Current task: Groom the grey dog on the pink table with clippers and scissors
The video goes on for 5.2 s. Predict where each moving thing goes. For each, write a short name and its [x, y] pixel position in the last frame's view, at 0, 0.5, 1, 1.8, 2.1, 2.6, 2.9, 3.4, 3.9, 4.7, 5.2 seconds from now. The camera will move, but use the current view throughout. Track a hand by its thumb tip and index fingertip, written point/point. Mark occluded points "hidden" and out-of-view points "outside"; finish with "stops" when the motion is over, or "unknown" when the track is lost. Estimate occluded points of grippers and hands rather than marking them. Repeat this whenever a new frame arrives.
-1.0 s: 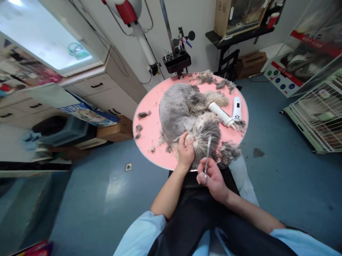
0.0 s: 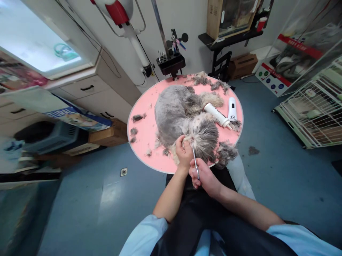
metal grooming scissors: [196, 161] [197, 163] [199, 163] [201, 158] [198, 155] [207, 145] [188, 123] [192, 128] [197, 130] [210, 135] [217, 139]
left hand: [184, 140]/[184, 136] [185, 141]/[184, 137] [184, 142]/[183, 137] [184, 141]/[183, 136] [184, 140]/[183, 135] [184, 130]/[185, 127] [178, 129]/[180, 123] [185, 135]/[189, 133] [193, 143]/[184, 135] [192, 142]/[188, 136] [193, 141]/[189, 135]
right hand: [188, 169]/[190, 165] [191, 173]/[192, 168] [196, 173]/[193, 167] [206, 164]/[196, 164] [196, 164]/[193, 158] [198, 157]/[201, 148] [189, 134]/[186, 124] [192, 145]/[190, 136] [192, 142]/[194, 136] [214, 139]/[210, 135] [222, 114]/[226, 114]

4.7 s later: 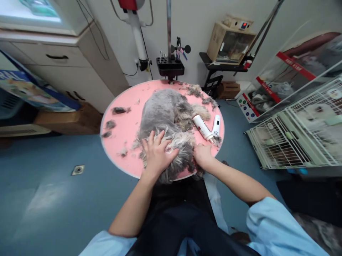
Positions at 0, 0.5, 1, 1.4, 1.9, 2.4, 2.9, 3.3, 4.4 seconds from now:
metal grooming scissors: [194, 147] [200, 151] stops
white and black electric clipper: [216, 126] [216, 123] [217, 121] [192, 153] [187, 148] [181, 165] [182, 159] [184, 157] [191, 155]
left hand: [176, 150]/[173, 143] [177, 150]/[174, 143] [177, 151]/[167, 137] [175, 149]/[169, 142] [168, 155]/[156, 146] [164, 158]/[161, 152] [166, 157]/[162, 151] [166, 156]/[162, 151] [175, 151]/[168, 141]
right hand: [196, 151]/[193, 146] [207, 129]/[211, 130] [221, 116]/[214, 122] [194, 156]/[191, 149] [194, 151]/[188, 146] [170, 167]/[182, 156] [172, 160]/[183, 152] [173, 158]/[183, 151] [178, 155]/[187, 147]

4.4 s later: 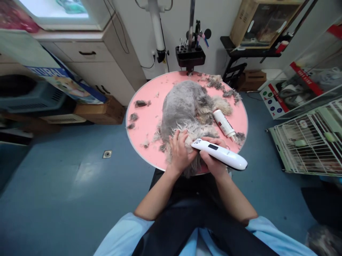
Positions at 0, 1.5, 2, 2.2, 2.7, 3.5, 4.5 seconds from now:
white and black electric clipper: [220, 154] [217, 152] [214, 149] [229, 144] [228, 120] [188, 120] [198, 120]
left hand: [195, 146]/[188, 135] [198, 148]/[190, 143] [199, 147]/[190, 141] [198, 148]/[190, 137] [197, 141]/[189, 132] [201, 145]/[181, 122] [202, 147]/[182, 121]
right hand: [201, 151]/[210, 144] [197, 150]/[207, 142] [197, 152]/[206, 141] [217, 145]/[220, 136] [222, 126]/[218, 117] [184, 139]/[184, 130] [188, 141]/[187, 134]

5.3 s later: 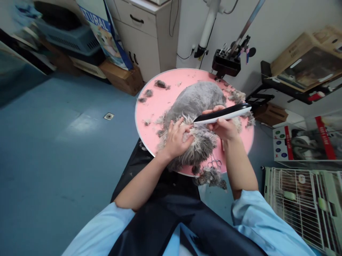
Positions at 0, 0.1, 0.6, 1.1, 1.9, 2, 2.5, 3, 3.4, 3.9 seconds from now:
white and black electric clipper: [223, 114] [220, 118] [218, 122] [226, 117] [250, 140] [246, 142] [243, 146] stops
grey dog: [193, 118] [194, 118] [192, 117] [193, 115] [196, 120] [197, 121] [197, 124] [196, 124] [198, 125] [199, 121]
left hand: [192, 136]/[191, 129] [194, 138]/[191, 128] [198, 145]/[193, 126] [202, 146]/[195, 125] [203, 136]/[203, 138] [202, 138]/[203, 140] [173, 154]/[175, 156] [179, 133]/[180, 131] [179, 110]/[180, 112] [212, 113]/[211, 116]
right hand: [216, 119]/[214, 112] [212, 122]/[212, 113] [206, 137]/[209, 122] [221, 126]/[220, 114] [244, 139]/[249, 141] [241, 142]/[247, 141] [184, 151]/[182, 146] [200, 165]/[199, 164] [211, 126]/[208, 128] [221, 119]/[214, 120]

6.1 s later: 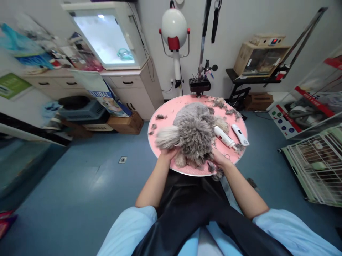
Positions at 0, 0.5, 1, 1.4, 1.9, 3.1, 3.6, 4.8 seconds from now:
white and black electric clipper: [240, 135] [240, 135] [240, 135] [240, 135] [240, 135] [240, 135] [240, 135] [251, 134]
grey dog: [193, 132] [194, 131] [196, 129] [196, 128] stops
right hand: [203, 149]/[198, 149] [217, 147]/[217, 139] [202, 146]/[208, 123] [207, 128]/[206, 121] [208, 130]/[209, 121] [214, 133]/[213, 133] [214, 132]/[211, 126] [253, 131]/[246, 133]

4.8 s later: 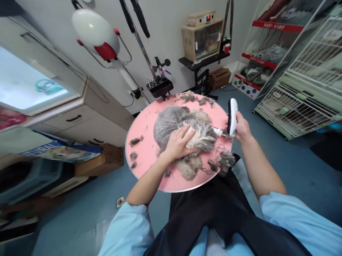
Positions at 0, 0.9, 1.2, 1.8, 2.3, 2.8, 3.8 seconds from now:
white and black electric clipper: [232, 117] [215, 170] [205, 161] [204, 158] [210, 155] [209, 152] [208, 149]
left hand: [197, 152]/[193, 131] [187, 136]/[183, 135] [187, 136]/[185, 132] [186, 134]/[183, 130] [187, 130]/[183, 130] [187, 129]/[184, 130] [187, 127]/[183, 130]
right hand: [233, 113]/[228, 118] [199, 167]/[211, 157] [191, 159]/[202, 150] [190, 159]/[202, 150] [196, 160]/[206, 146] [196, 156]/[201, 144] [198, 153]/[199, 142]

